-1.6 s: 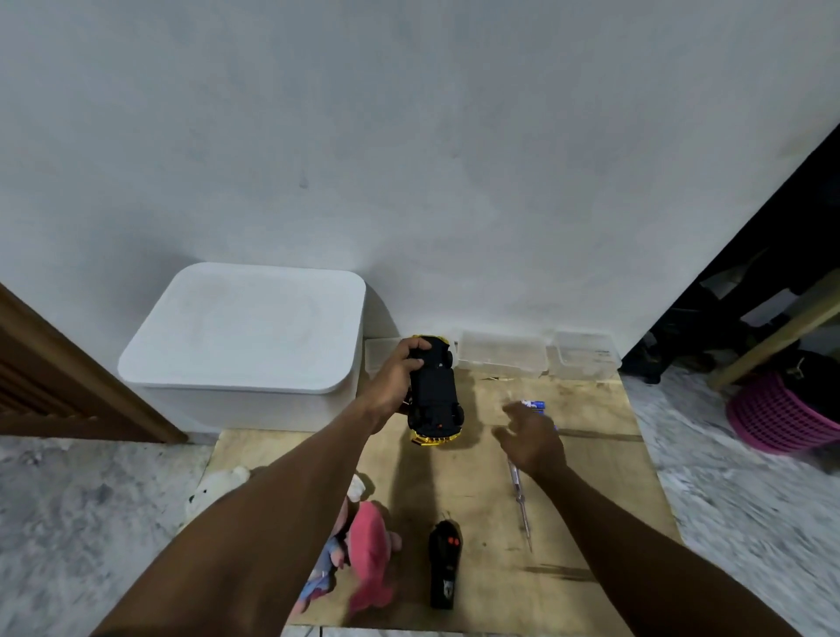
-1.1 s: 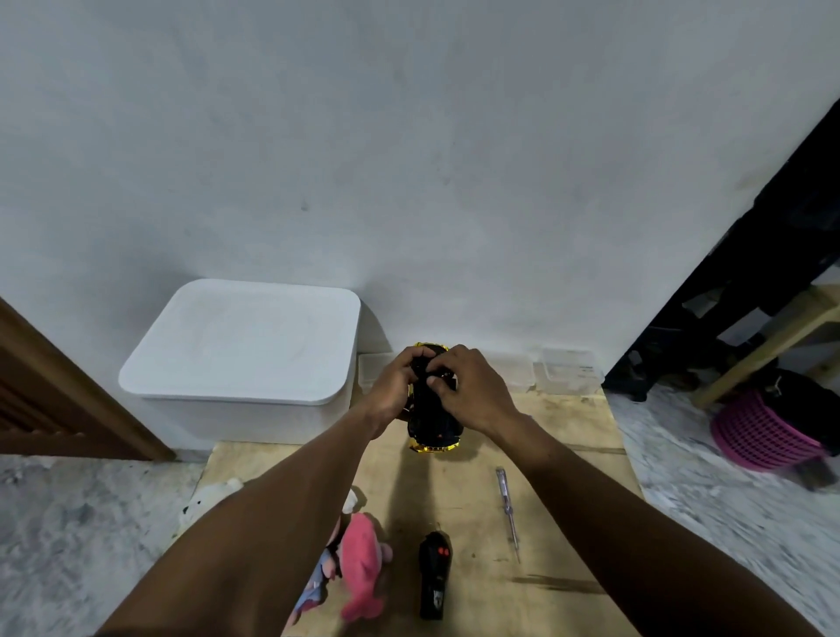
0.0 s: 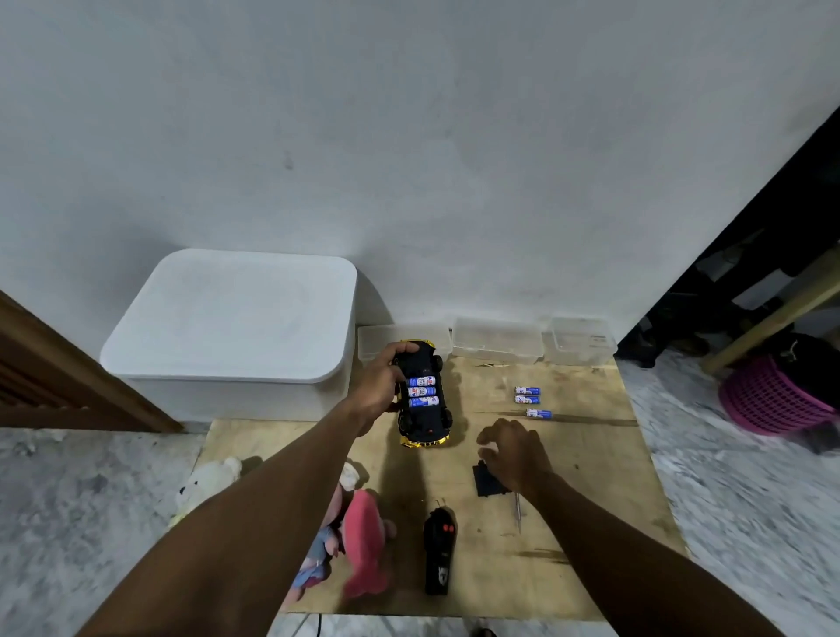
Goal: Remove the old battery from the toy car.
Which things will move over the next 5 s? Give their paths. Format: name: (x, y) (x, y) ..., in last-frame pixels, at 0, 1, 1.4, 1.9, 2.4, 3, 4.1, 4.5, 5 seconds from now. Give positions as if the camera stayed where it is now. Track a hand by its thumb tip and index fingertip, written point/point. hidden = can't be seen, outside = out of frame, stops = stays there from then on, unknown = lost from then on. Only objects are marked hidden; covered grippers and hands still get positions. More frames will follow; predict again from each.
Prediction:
black and yellow toy car: (423, 395) (440, 380) (447, 379) (445, 376) (440, 378) (437, 370) (435, 366) (439, 370) (430, 435)
old blue and white batteries: (423, 391) (442, 375) (448, 374) (444, 374) (450, 365) (458, 353) (442, 368) (447, 367) (508, 400)
left hand: (397, 382)/(420, 353) (425, 370)/(434, 337) (423, 369)/(435, 340) (419, 358)/(433, 333) (417, 356)/(436, 332) (408, 351)/(421, 325) (412, 346)/(420, 319) (418, 360)/(416, 328) (412, 425)/(415, 392)
right hand: (482, 448)/(479, 442) (452, 361)/(452, 359) (446, 351)/(457, 352) (451, 364)/(452, 360) (439, 371)/(435, 373) (464, 341)/(459, 346) (448, 357)/(449, 361) (447, 350)/(458, 350) (490, 358)/(488, 378)

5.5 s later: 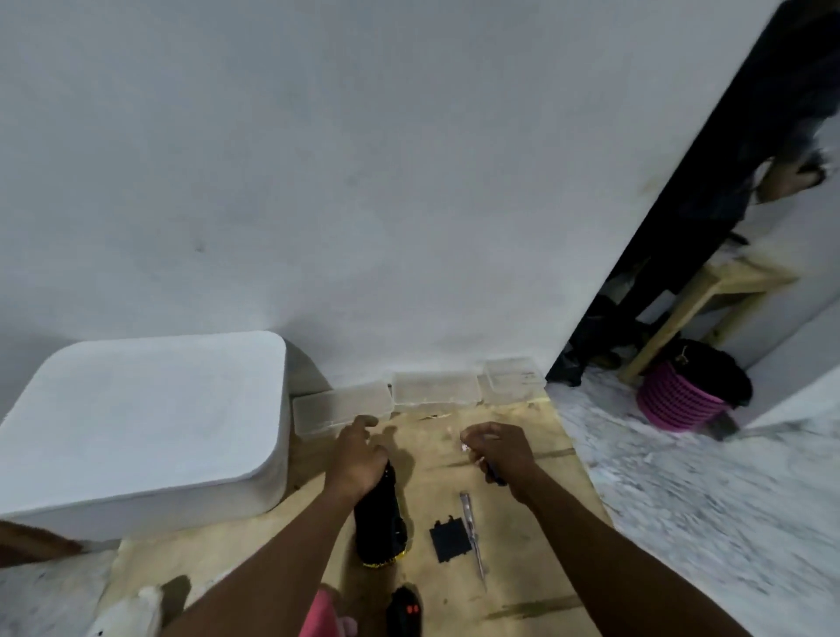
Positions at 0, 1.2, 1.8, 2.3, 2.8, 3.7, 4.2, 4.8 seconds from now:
black and yellow toy car: (378, 516) hidden (367, 475) stops
old blue and white batteries: (469, 449) hidden hidden hidden hidden (514, 397) stops
small clear plastic container lid: (512, 373) (522, 356) (522, 356) (527, 352) (533, 340) (525, 368) (526, 364) (519, 375)
left hand: (381, 447)/(379, 423) (498, 376)/(493, 357) (506, 384)/(496, 362) (506, 365)/(509, 355) (505, 352)/(513, 344) (506, 395)/(508, 384) (492, 385)/(500, 379) (371, 447)/(364, 428)
right hand: (464, 438)/(464, 443) (540, 424)/(535, 402) (524, 380)/(520, 367) (524, 362)/(521, 348) (506, 381)/(508, 383) (527, 399)/(519, 376) (523, 395)/(521, 378) (499, 463)/(480, 435)

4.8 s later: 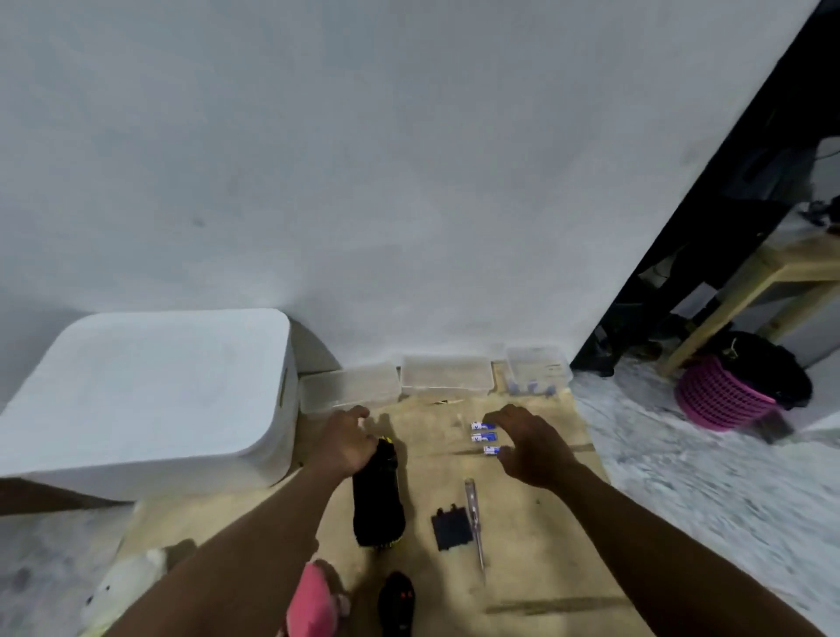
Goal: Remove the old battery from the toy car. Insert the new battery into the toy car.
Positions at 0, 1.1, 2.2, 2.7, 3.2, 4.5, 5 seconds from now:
black and yellow toy car: (378, 494) (383, 475) (397, 417) (395, 424) (397, 424) (387, 428) (385, 429)
new blue and white batteries: (486, 437) hidden (407, 397) (393, 409) (397, 406) (377, 412) (377, 414)
left hand: (372, 432)/(368, 411) (376, 447)/(374, 445) (378, 393)/(382, 397) (379, 398)/(379, 395) (378, 395)/(378, 396) (371, 396)/(370, 404) (369, 399)/(367, 405)
right hand: (506, 456)/(488, 426) (483, 445)/(480, 435) (401, 378)/(422, 390) (397, 393)/(408, 396) (405, 374)/(413, 391) (388, 421)/(373, 415) (379, 425)/(370, 417)

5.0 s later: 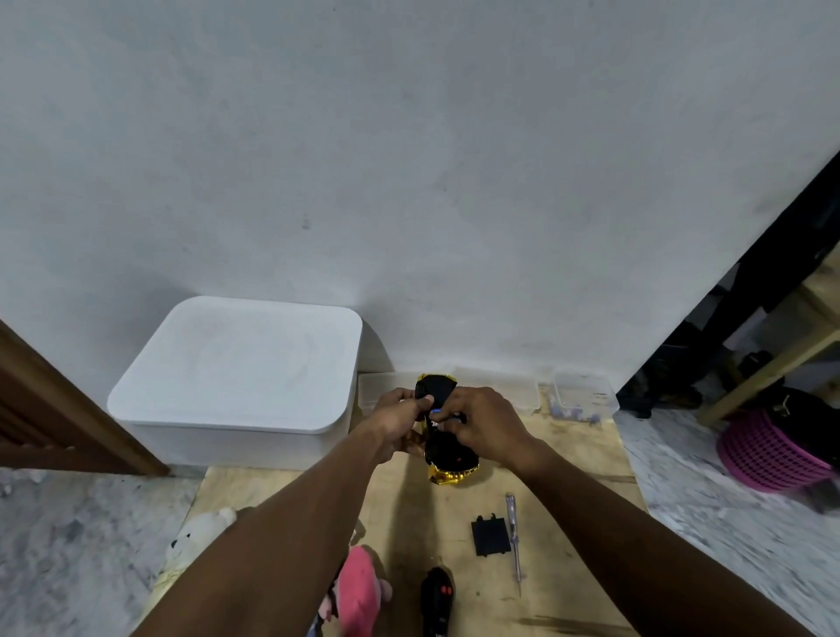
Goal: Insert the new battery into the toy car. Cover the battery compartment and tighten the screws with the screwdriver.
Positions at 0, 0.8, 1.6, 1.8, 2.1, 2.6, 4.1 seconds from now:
black and yellow toy car: (444, 428) (437, 412) (436, 413) (437, 415) (436, 412) (435, 413) (441, 407)
black battery cover: (491, 536) (491, 536) (491, 536) (491, 536) (491, 536) (491, 536) (445, 396)
left hand: (431, 400)/(428, 405) (420, 388)/(422, 394) (420, 391)/(417, 393) (420, 392)/(417, 394) (424, 387)/(419, 389) (432, 412)/(419, 391) (423, 381)/(426, 379)
right hand: (440, 424)/(432, 415) (449, 396)/(462, 392) (449, 414)/(454, 409) (450, 414)/(456, 409) (448, 414)/(451, 409) (484, 489)/(479, 473) (459, 376)/(450, 378)

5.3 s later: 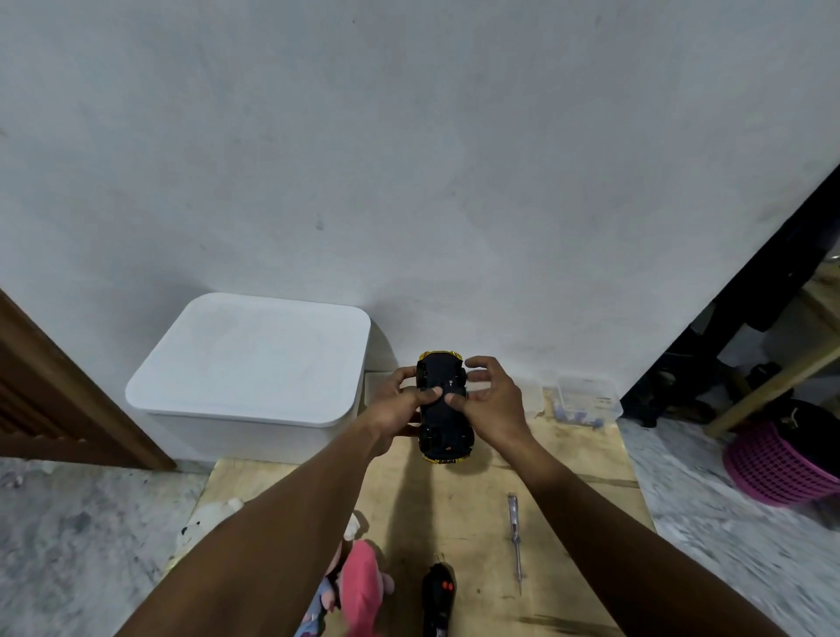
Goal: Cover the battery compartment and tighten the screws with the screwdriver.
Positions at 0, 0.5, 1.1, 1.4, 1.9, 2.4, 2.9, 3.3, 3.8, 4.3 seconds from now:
clear-handled screwdriver: (516, 536) (516, 536) (516, 536) (516, 536) (514, 521) (471, 342) (459, 338) (451, 341) (440, 357) (434, 360)
left hand: (440, 391)/(429, 374) (442, 389)/(431, 374) (437, 389)/(426, 351) (429, 388)/(450, 379) (439, 393)/(446, 389) (438, 389)/(445, 386) (437, 383)/(440, 380) (437, 382)/(440, 380) (433, 384)/(438, 383) (428, 382)/(434, 383)
right hand: (449, 396)/(465, 365) (451, 387)/(451, 379) (451, 389)/(449, 387) (478, 398)/(474, 391) (510, 507)/(514, 489) (482, 351)/(499, 306) (470, 348)/(484, 303) (462, 348)/(472, 306) (453, 355)/(456, 324) (443, 355)/(444, 330)

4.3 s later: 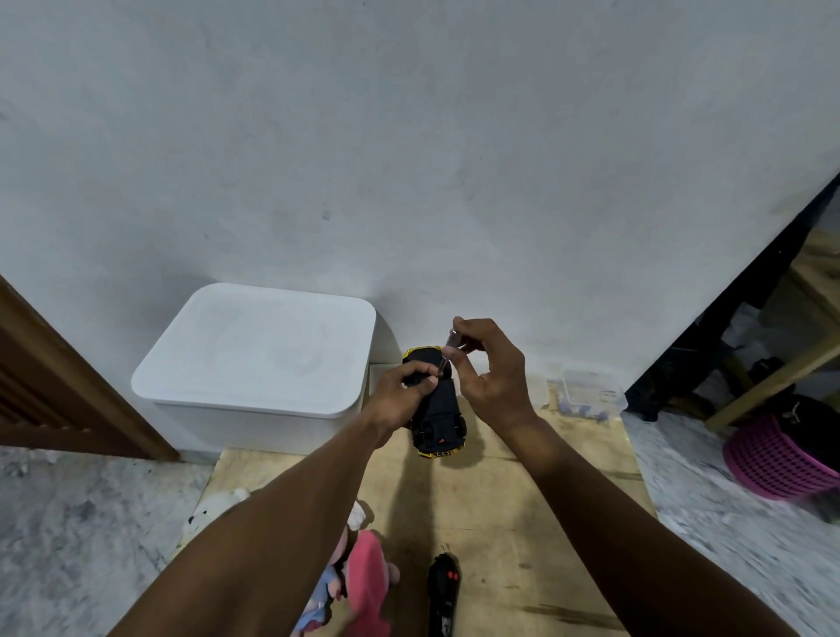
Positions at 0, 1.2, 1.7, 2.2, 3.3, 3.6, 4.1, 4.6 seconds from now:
clear-handled screwdriver: (449, 349) (455, 339) (444, 342) (442, 341) (441, 337) stops
left hand: (435, 374)/(441, 375) (442, 372)/(441, 368) (440, 375)/(439, 371) (441, 371)/(440, 367) (432, 387)/(429, 364) stops
right hand: (452, 347)/(453, 321) (469, 327)/(474, 300) (461, 334)/(448, 310) (456, 343)/(451, 310) (452, 342)/(449, 307) (455, 337)/(453, 302) (452, 337)/(452, 308) (458, 338)/(448, 299)

